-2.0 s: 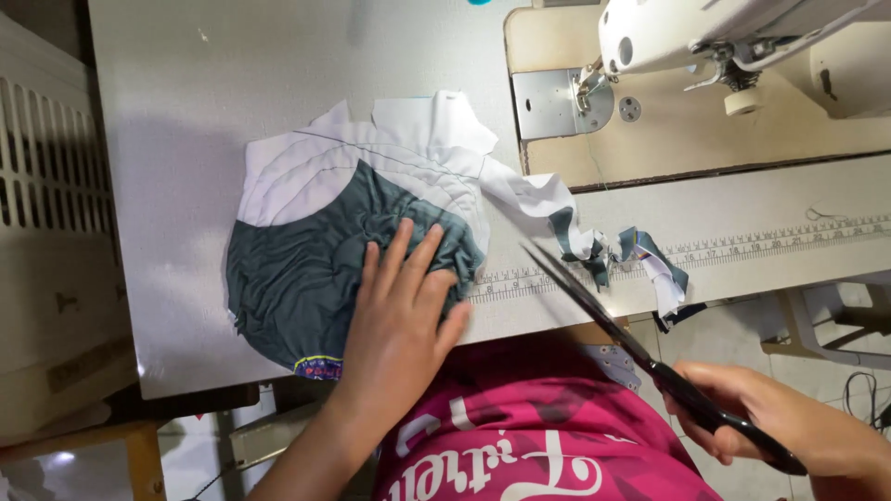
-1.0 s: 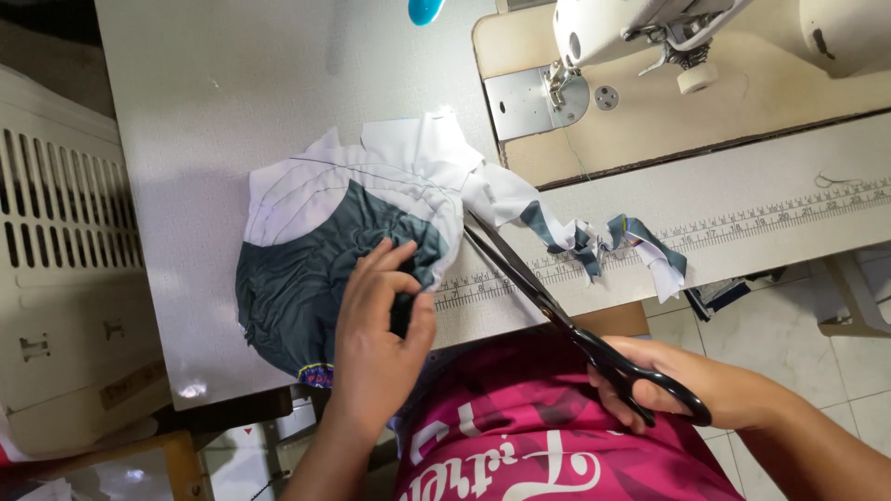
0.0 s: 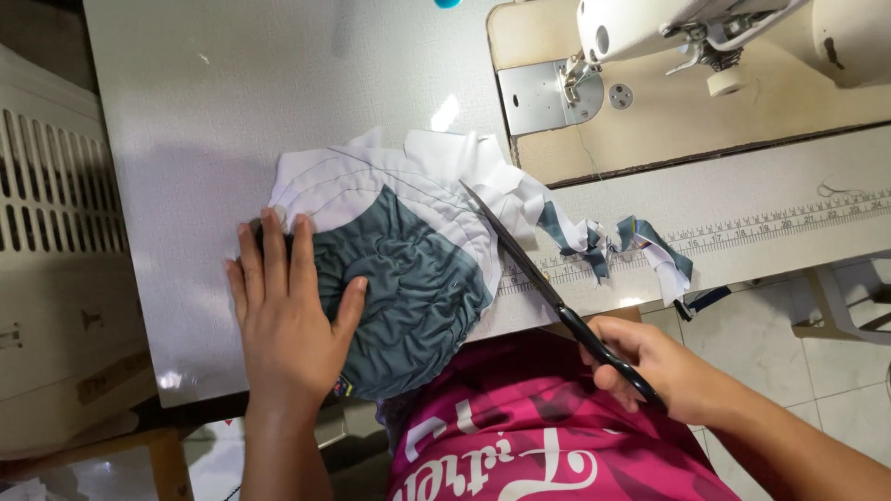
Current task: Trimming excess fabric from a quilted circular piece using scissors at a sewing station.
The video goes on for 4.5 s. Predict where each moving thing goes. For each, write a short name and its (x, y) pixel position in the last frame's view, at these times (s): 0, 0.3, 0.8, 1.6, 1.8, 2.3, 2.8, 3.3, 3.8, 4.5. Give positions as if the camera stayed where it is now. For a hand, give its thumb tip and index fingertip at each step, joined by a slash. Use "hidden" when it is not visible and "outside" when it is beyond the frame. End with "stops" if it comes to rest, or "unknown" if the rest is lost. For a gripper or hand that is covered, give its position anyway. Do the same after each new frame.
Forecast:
green and white quilted fabric circle: (383, 267) (376, 269) (370, 271) (362, 270) (361, 270) (357, 270) (357, 270) (355, 274) (347, 269) (365, 271)
black tailor scissors: (560, 305) (569, 316) (552, 300) (562, 305) (563, 310) (541, 293) (554, 304) (547, 304) (591, 328) (546, 302)
left hand: (359, 280)/(300, 217) (354, 278)/(299, 212) (353, 281)/(305, 210) (343, 274)/(299, 203) (354, 288)/(293, 223) (362, 294)/(301, 225) (360, 295)/(302, 222) (354, 299)/(304, 218) (432, 369)/(441, 299) (435, 385)/(465, 335)
right hand: (585, 374)/(597, 368) (597, 390)/(608, 378) (582, 373)/(584, 360) (589, 381)/(601, 365) (591, 385)/(587, 368) (562, 365)/(569, 351) (576, 377)/(597, 367) (570, 371)/(576, 361) (662, 393)/(639, 406) (583, 358)/(579, 362)

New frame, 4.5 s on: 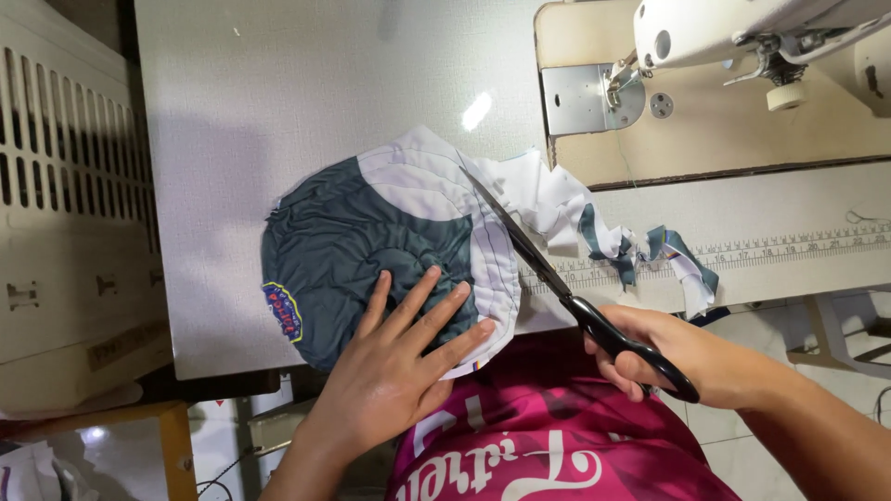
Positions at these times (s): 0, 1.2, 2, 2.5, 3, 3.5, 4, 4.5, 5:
green and white quilted fabric circle: (393, 253) (393, 255) (403, 259) (411, 268) (409, 272) (409, 267) (406, 265) (402, 260) (396, 257)
black tailor scissors: (569, 299) (569, 298) (571, 294) (565, 281) (573, 283) (584, 288) (578, 278) (578, 270) (576, 266)
left hand: (452, 373)/(490, 324) (449, 377)/(491, 330) (449, 384)/(492, 347) (444, 395)/(495, 363) (432, 391)/(484, 361) (383, 298)/(333, 231) (384, 282)/(346, 208) (380, 270)/(347, 193) (381, 273)/(340, 196)
right hand: (605, 357)/(598, 362) (603, 364)/(605, 367) (593, 365)/(609, 359) (594, 345)/(593, 347) (599, 350)/(604, 344) (614, 363)/(626, 351) (611, 343)/(608, 337) (606, 342)/(634, 334) (606, 335)/(633, 328)

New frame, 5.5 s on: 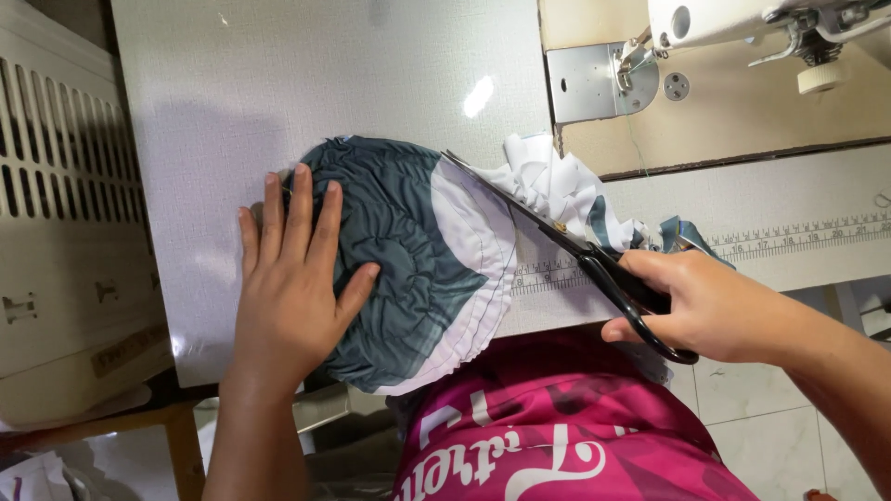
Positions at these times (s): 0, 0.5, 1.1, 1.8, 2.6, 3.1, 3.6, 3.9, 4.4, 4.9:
green and white quilted fabric circle: (390, 262) (391, 263) (377, 261) (395, 239) (395, 239) (395, 239) (411, 239) (402, 240) (485, 310) (580, 315)
black tailor scissors: (582, 253) (585, 256) (627, 226) (870, 203) (821, 127) (816, 93) (861, 88) (882, 86) stops
white and green fabric scrap strip: (596, 212) (596, 212) (582, 202) (623, 219) (601, 200) outside outside stops
left hand: (375, 264)/(336, 185) (374, 260)/(336, 178) (365, 253)/(325, 174) (609, 176)/(564, 68) (588, 197)/(596, 192) outside (395, 187)/(347, 125) (380, 208)/(345, 143) (424, 394)/(446, 304) (398, 178)/(376, 119)
right hand: (605, 334)/(652, 311) (609, 327)/(656, 311) (650, 299)/(675, 300) (844, 284)/outside (798, 205)/(840, 192) (812, 181)/(849, 141) (861, 189)/(862, 144) (579, 346)/(562, 285) (569, 343)/(543, 322) (730, 140)/(713, 101)

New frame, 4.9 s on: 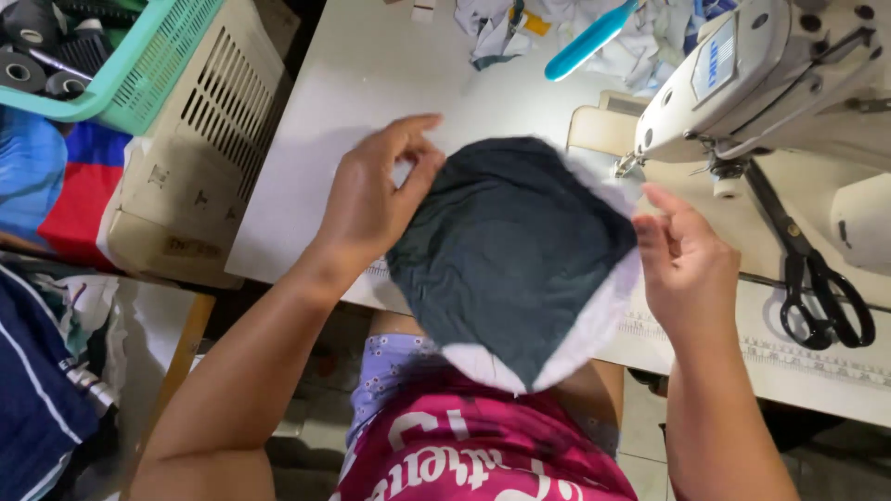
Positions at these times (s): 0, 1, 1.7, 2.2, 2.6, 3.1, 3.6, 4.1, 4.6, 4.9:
green and white quilted fabric circle: (512, 260) (520, 237) (530, 254) (551, 267) (585, 284) (573, 292) (578, 283) (609, 282) (621, 270) (638, 241)
left hand: (436, 160)/(436, 128) (473, 283)/(468, 198) (498, 282)/(476, 207) (508, 305)/(502, 213) (550, 288)/(563, 219) (581, 201)/(632, 204) (565, 173)/(596, 155) (577, 276)/(609, 224) (585, 263)/(616, 209) (594, 233)/(623, 180)
right hand: (656, 226)/(652, 202) (543, 328)/(573, 261) (549, 319)/(551, 261) (559, 337)/(576, 277) (590, 291)/(603, 243) (584, 311)/(597, 269) (592, 306)/(602, 266) (601, 290)/(621, 238) (623, 272)/(637, 227) (634, 240)/(641, 203)

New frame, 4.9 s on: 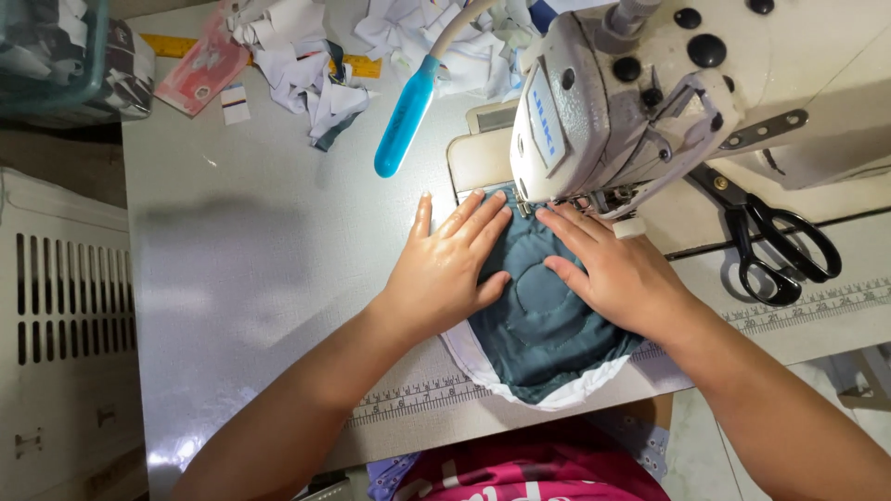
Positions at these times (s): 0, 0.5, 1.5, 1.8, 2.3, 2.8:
green and white quilted fabric circle: (543, 292) (551, 247) (563, 238) (567, 229) (576, 239) (582, 239)
left hand: (504, 276)/(509, 209) (516, 239)/(494, 167) (508, 248)/(503, 182) (514, 249)/(503, 181) (515, 253)/(505, 184) (512, 256)/(502, 200)
right hand: (549, 263)/(541, 216) (565, 230)/(567, 197) (555, 247)/(554, 196) (559, 245)/(552, 195) (553, 254)/(549, 191) (570, 275)/(574, 211)

